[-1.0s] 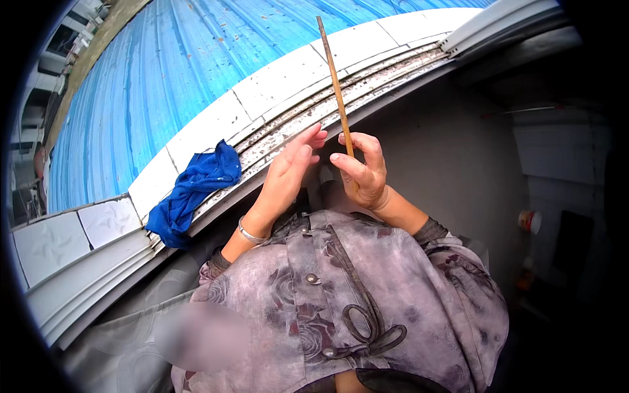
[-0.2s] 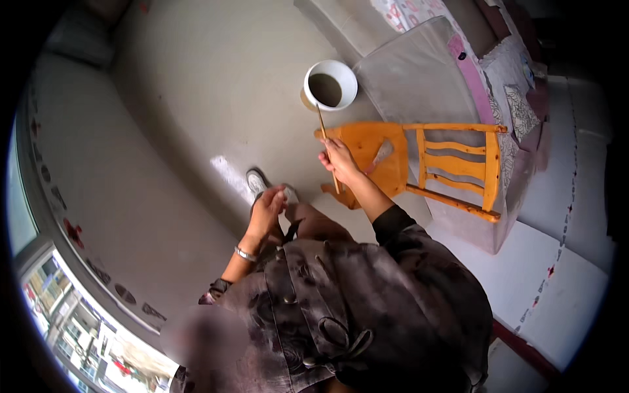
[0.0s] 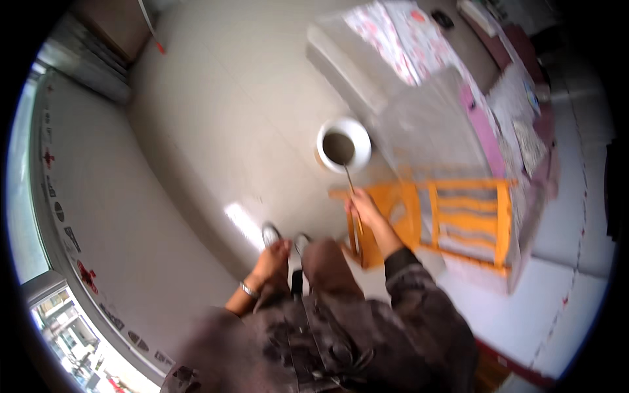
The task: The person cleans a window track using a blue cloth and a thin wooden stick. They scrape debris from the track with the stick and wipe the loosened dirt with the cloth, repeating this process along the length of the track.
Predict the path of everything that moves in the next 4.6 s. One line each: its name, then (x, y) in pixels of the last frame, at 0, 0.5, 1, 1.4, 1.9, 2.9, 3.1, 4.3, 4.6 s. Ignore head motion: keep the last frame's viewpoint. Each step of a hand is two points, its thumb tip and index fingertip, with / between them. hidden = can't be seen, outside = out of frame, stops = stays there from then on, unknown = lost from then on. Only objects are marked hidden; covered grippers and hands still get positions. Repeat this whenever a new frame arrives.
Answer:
left hand: (288, 244)/(290, 243) (281, 226)/(284, 227) (276, 218)/(280, 218) (271, 216)/(275, 216) (327, 187)/(322, 181) (314, 173)/(303, 170) (301, 197)/(292, 202) (311, 234)/(307, 228) (312, 237)/(309, 230)
right hand: (347, 196)/(345, 192) (345, 162)/(344, 156) (337, 166)/(342, 162) (335, 119)/(329, 119) (359, 155)/(357, 155) (285, 191)/(286, 191) (280, 212)/(280, 212) (307, 208)/(307, 207) (314, 206)/(313, 205)

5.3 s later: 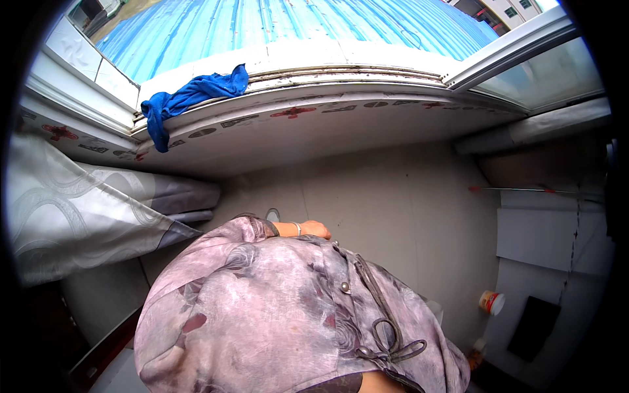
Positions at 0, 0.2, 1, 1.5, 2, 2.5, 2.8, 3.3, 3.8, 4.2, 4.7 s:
large crumpled white tissue: hidden hidden hidden (361, 191) (347, 228) hidden hidden hidden hidden hidden hidden
small piece of white tissue: hidden hidden hidden (378, 176) (325, 165) (325, 165) (325, 165) (324, 165) (342, 165) (363, 183) (328, 119)
left hand: (320, 243)/(326, 241) (320, 244)/(326, 241) (313, 239)/(316, 237) (364, 206)/(378, 180) (354, 222)/(356, 227) (327, 216)/(325, 214) (320, 197)/(318, 198) (320, 178)/(322, 172) (338, 166)/(338, 164) (358, 181)/(362, 175) (259, 96)/(258, 77)
right hand: (350, 267)/(348, 264) (350, 269)/(348, 266) (353, 285)/(350, 281) (374, 214)/(367, 204) (340, 237)/(356, 220) (342, 329)/(342, 325) (335, 323)/(334, 320) (302, 311)/(302, 310) (321, 318)/(322, 316) (390, 304)/(387, 299) (333, 121)/(334, 109)

